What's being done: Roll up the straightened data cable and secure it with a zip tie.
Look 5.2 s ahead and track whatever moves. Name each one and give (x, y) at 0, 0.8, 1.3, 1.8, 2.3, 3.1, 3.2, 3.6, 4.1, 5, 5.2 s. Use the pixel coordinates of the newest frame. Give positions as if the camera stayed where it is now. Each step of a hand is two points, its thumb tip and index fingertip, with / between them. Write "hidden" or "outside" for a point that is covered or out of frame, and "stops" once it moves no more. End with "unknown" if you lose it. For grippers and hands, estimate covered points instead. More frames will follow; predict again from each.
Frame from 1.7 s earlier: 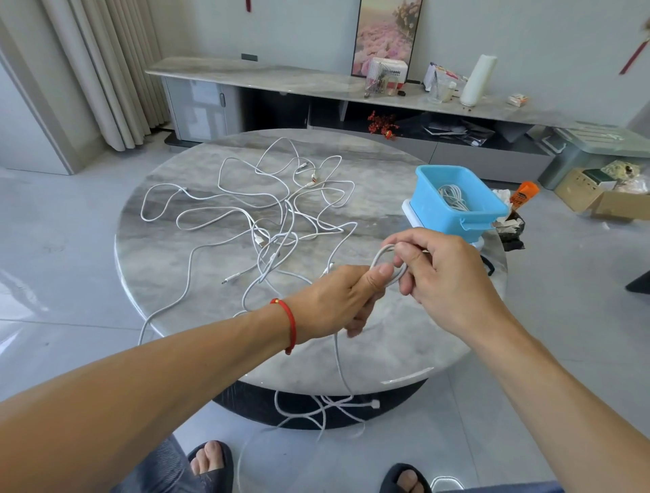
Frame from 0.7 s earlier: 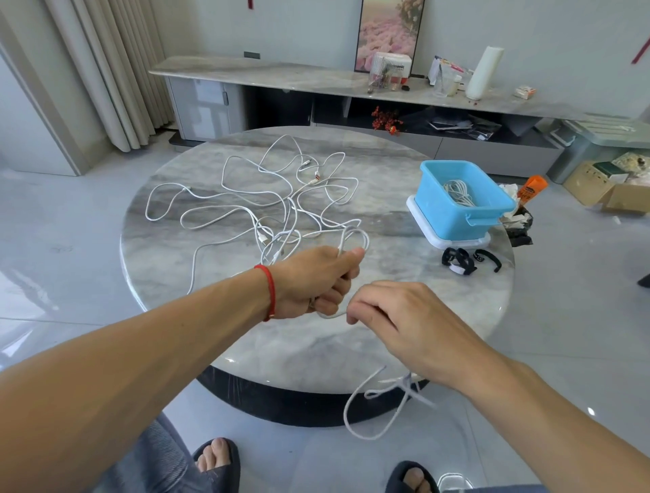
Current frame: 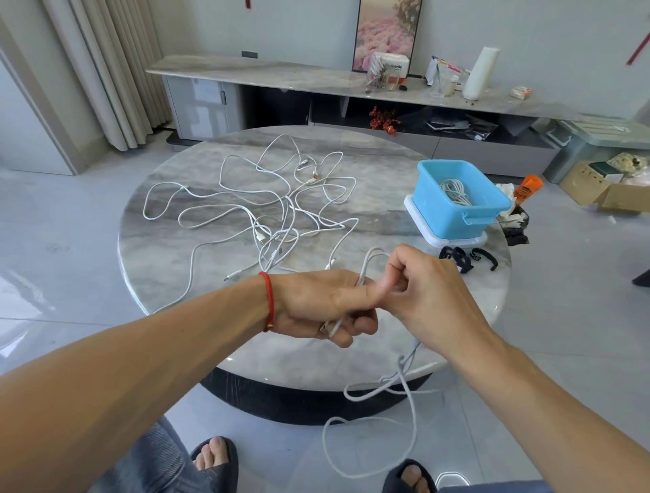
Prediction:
white data cable: (364, 280) (375, 275) (375, 276) (373, 275) (342, 246) (371, 262) (373, 265) (381, 267) (319, 224) (362, 270) (365, 268)
left hand: (404, 286)/(380, 317) (396, 287)/(373, 299) (404, 284)/(389, 312) (404, 292)/(386, 317) (364, 255)/(364, 274) (392, 273)/(369, 296) (395, 278)/(371, 298) (404, 282)/(387, 309) (337, 212)/(339, 236) (381, 254)/(386, 298) (383, 255)/(393, 303)
right hand: (352, 294)/(398, 288) (393, 251)/(399, 258) (390, 244)/(396, 246) (385, 243)/(393, 245) (350, 318)/(372, 331) (385, 241)/(383, 216) (386, 246)/(378, 223) (399, 248)/(397, 244) (330, 323)/(329, 360) (366, 284)/(375, 292) (359, 288)/(386, 295)

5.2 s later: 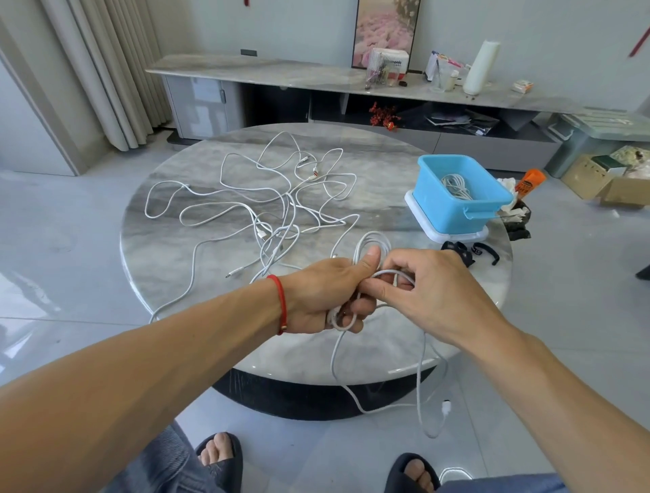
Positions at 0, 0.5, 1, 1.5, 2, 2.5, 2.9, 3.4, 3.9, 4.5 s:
white data cable: (366, 262) (359, 246) (374, 260) (375, 256) (355, 244) (330, 218) (314, 198) (316, 226) (322, 204) (343, 288)
left hand: (384, 249)/(394, 297) (377, 243)/(345, 273) (396, 256)/(387, 296) (402, 262)/(395, 298) (380, 244)/(366, 277) (350, 205)/(339, 236) (339, 189)/(317, 221) (349, 216)/(324, 250) (348, 202)/(329, 229) (394, 221)/(371, 268)
right hand: (360, 282)/(387, 288) (400, 263)/(407, 278) (395, 243)/(397, 248) (393, 233)/(406, 231) (389, 237)/(373, 256) (379, 283)/(376, 284) (456, 383)/(436, 398) (352, 425)/(356, 438) (350, 338)/(336, 338) (358, 270)/(381, 263)

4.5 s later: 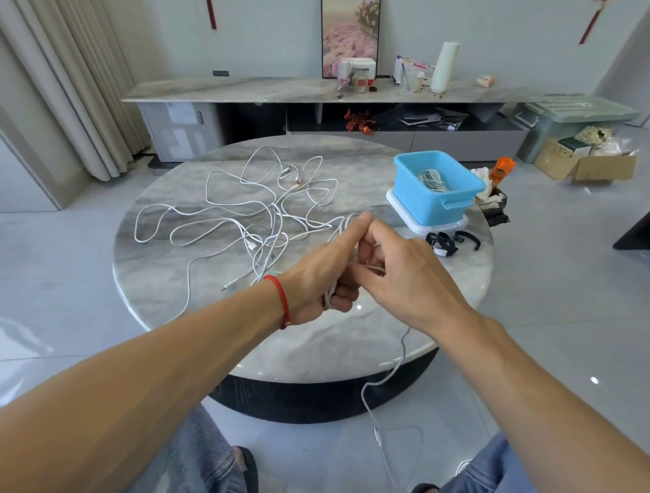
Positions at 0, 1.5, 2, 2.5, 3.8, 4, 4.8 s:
white data cable: (333, 285) (353, 255) (307, 232) (291, 226) (337, 280) (345, 269) (355, 280)
left hand: (373, 216)/(357, 262) (374, 269)/(350, 290) (332, 228)/(315, 242) (314, 234)/(300, 241) (366, 303)/(331, 304) (373, 294)/(345, 299) (389, 299)/(363, 311)
right hand: (346, 266)/(365, 257) (374, 229)/(378, 236) (342, 308)/(343, 331) (331, 303)/(323, 319) (377, 272)/(379, 284) (378, 253)/(373, 266) (384, 252)/(384, 260)

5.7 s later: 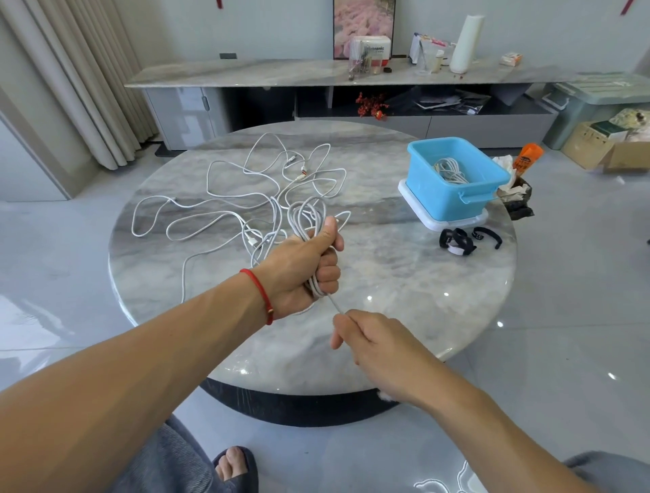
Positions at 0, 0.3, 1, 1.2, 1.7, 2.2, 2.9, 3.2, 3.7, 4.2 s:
white data cable: (309, 234) (306, 240) (355, 299) (341, 292) (360, 307) (374, 304) (415, 255) (423, 265) (423, 248) (404, 247)
left hand: (337, 216)/(338, 246) (338, 235)/(316, 254) (377, 348)/(351, 325) (365, 335)/(335, 313) (395, 350)/(366, 346) (397, 330)/(390, 332) (389, 257)/(385, 240) (421, 271)/(407, 267) (416, 256)/(393, 274) (400, 253)/(376, 274)
right hand: (338, 316)/(338, 350) (346, 336)/(345, 347) (363, 301)/(383, 320) (390, 298)/(393, 316) (389, 281)/(390, 296) (366, 263)/(381, 263) (409, 220)/(408, 221) (442, 228)/(457, 232) (456, 211)/(440, 226) (507, 252)/(504, 230)

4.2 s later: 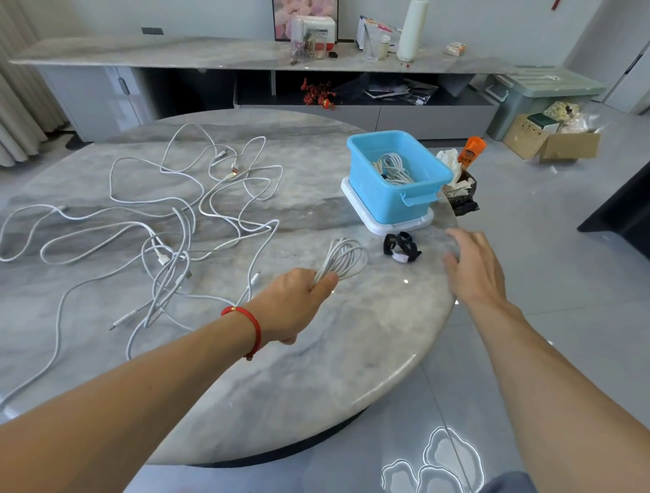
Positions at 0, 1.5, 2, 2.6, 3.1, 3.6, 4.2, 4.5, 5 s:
white data cable: (337, 264) (493, 263) (447, 277) (352, 313) (335, 313) (342, 361) (333, 342) (288, 255) (287, 239)
black strap cable tie: hidden (441, 321) (490, 319) (343, 277) (314, 290) (322, 323) (318, 326) (290, 275) (279, 247)
left hand: (333, 271)/(306, 298) (480, 269)/(461, 270) (428, 294)/(426, 282) (344, 317)/(295, 335) (334, 318)/(273, 330) (334, 355)/(270, 375) (319, 347)/(253, 352) (284, 260)/(238, 301) (291, 248)/(264, 283)
right hand: (452, 255)/(449, 233) (451, 333)/(443, 333) (511, 322)/(498, 310) (369, 268)/(327, 259) (346, 283)/(298, 284) (331, 317)/(299, 319) (323, 328)/(302, 329) (302, 303)/(298, 312) (289, 259)/(298, 240)

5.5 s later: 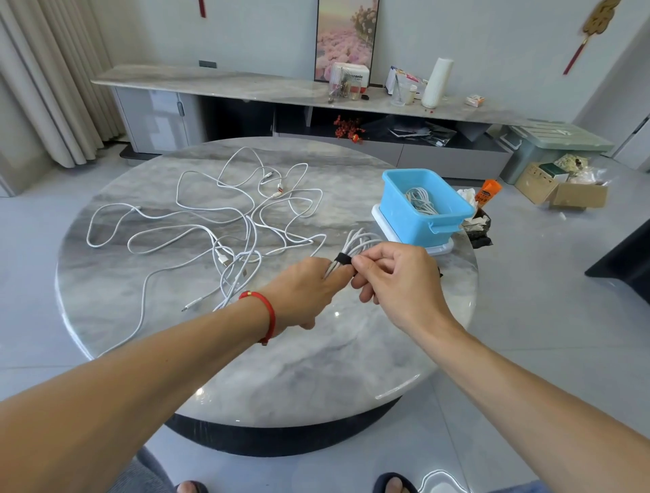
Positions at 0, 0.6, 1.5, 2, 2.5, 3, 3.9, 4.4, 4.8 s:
white data cable: (349, 251) (354, 237) (356, 229) (339, 222) (341, 239) (353, 246) (370, 253) (374, 256) (399, 233)
black strap cable tie: (343, 259) (348, 246) (345, 241) (334, 239) (336, 256) (340, 256) (359, 263) (360, 266) (389, 241)
left hand: (351, 266)/(335, 292) (367, 258)/(364, 278) (362, 251)/(350, 274) (343, 251)/(335, 268) (335, 273)/(328, 282) (336, 259)/(334, 271) (361, 290)/(352, 270) (333, 284)/(355, 239) (387, 279)/(384, 243)
right hand: (358, 256)/(356, 269) (367, 246)/(364, 257) (364, 250)/(359, 260) (357, 256)/(352, 256) (360, 267)/(354, 277) (354, 266)/(348, 276) (364, 268)/(361, 278) (357, 273)/(353, 276) (393, 234)/(385, 253)

